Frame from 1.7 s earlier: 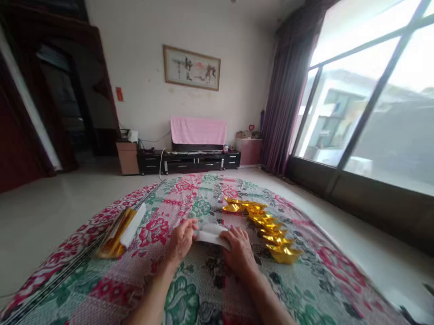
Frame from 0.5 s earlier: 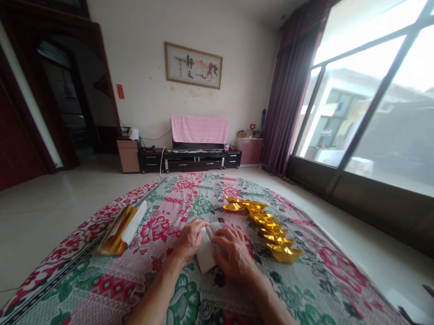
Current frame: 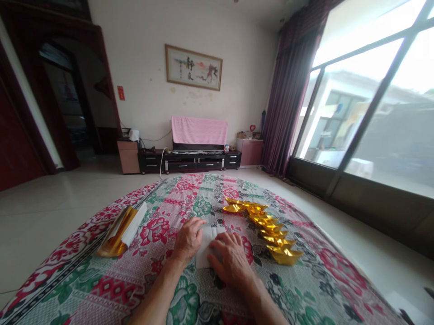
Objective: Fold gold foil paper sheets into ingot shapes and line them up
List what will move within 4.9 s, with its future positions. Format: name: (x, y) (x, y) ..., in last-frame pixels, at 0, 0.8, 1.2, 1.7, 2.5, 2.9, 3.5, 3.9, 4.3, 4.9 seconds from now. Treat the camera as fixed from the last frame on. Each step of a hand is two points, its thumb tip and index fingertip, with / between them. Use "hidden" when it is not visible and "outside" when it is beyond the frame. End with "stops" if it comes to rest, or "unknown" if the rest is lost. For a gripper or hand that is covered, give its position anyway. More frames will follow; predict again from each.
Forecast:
gold foil paper sheet with white backing: (207, 246) (219, 246) (217, 246) (215, 242) (212, 235) (211, 235) (210, 238) (211, 241) stops
left hand: (200, 229)/(208, 222) (213, 248)/(217, 238) (211, 246)/(216, 241) (209, 243)/(215, 243) (210, 239)/(211, 219) (203, 240)/(212, 226) (201, 233)/(211, 225) (207, 239)/(214, 236) (206, 240)/(215, 231) (204, 253)/(212, 243)
right hand: (211, 256)/(209, 248) (233, 236)/(228, 235) (234, 244)/(223, 230) (235, 244)/(222, 233) (222, 248)/(212, 234) (217, 247)/(210, 245) (213, 247)/(210, 245) (217, 244)/(209, 241) (217, 239)/(212, 235) (214, 246)/(211, 235)

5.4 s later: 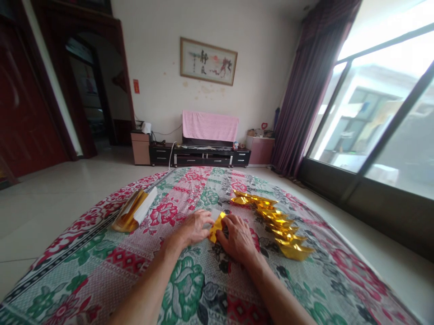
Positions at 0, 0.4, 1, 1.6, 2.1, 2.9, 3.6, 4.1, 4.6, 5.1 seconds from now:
gold foil paper sheet with white backing: (217, 227) (218, 225) (219, 223) (218, 220) (218, 221) (216, 220) stops
left hand: (207, 231)/(215, 227) (206, 229)/(215, 231) (204, 227)/(213, 228) (204, 229)/(213, 229) (208, 234)/(213, 236) (206, 231)/(210, 235) stops
right hand: (219, 230)/(222, 224) (219, 228)/(219, 227) (221, 240)/(213, 238) (220, 238)/(212, 233) (220, 236)/(214, 235) (215, 234)/(214, 237) (215, 234)/(212, 236) (215, 229)/(215, 235) (215, 229)/(216, 235) (214, 225)/(216, 231)

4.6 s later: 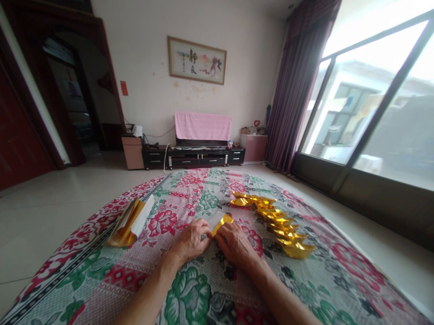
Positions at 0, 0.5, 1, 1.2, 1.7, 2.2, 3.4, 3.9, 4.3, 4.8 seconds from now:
right hand: (217, 235)/(219, 241) (216, 230)/(218, 237) (216, 230)/(217, 235) (216, 230)/(217, 236) (216, 230)/(217, 235) (216, 230)/(217, 233) (219, 230)/(217, 234) (218, 233)/(217, 234) (222, 231)/(215, 234) (227, 228)/(222, 230)

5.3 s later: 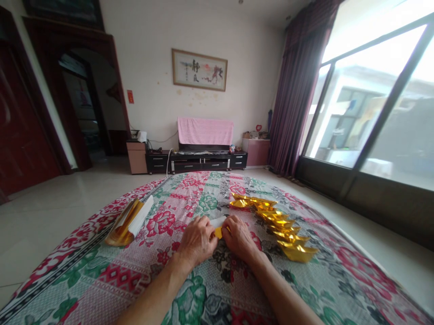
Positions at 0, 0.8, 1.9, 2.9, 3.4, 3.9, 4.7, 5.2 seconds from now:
gold foil paper sheet with white backing: (218, 227) (218, 234) (219, 240) (217, 238) (218, 237) stops
left hand: (215, 235)/(213, 236) (209, 234)/(218, 220) (213, 237)/(219, 241) (217, 242)/(217, 239) (218, 257)/(217, 237) (207, 245)/(217, 235) (206, 242)/(218, 235) (210, 239)/(219, 235)
right hand: (226, 227)/(224, 230) (230, 232)/(224, 221) (229, 246)/(221, 246) (227, 248)/(218, 249) (230, 252)/(220, 251) (232, 256)/(221, 252) (233, 252)/(222, 252) (236, 255)/(222, 249)

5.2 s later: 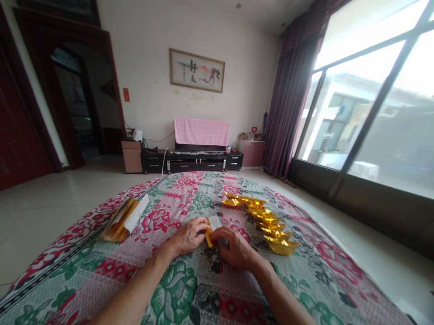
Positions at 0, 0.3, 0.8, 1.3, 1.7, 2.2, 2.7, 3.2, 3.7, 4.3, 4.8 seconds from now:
left hand: (203, 235)/(211, 231) (203, 236)/(211, 234) (204, 241)/(211, 240) (206, 244)/(213, 247) (208, 243)/(211, 245) (209, 237)/(209, 243) (210, 235)/(209, 241) stops
right hand: (226, 249)/(213, 244) (221, 253)/(213, 247) (222, 252)/(213, 247) (223, 252)/(213, 249) (224, 250)/(213, 250) (224, 250)/(214, 250) (227, 248)/(216, 252) (227, 249)/(218, 252) (229, 248)/(219, 251) (219, 243)/(220, 249) (226, 247)/(220, 249)

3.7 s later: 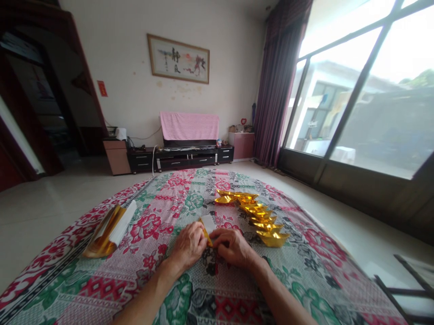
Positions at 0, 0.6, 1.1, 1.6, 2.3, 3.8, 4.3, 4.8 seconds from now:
right hand: (223, 248)/(213, 253) (214, 244)/(214, 249) (220, 247)/(214, 250) (221, 246)/(211, 248) (211, 241)/(213, 247) (219, 244)/(213, 249) (216, 243)/(214, 247) (217, 244)/(209, 241)

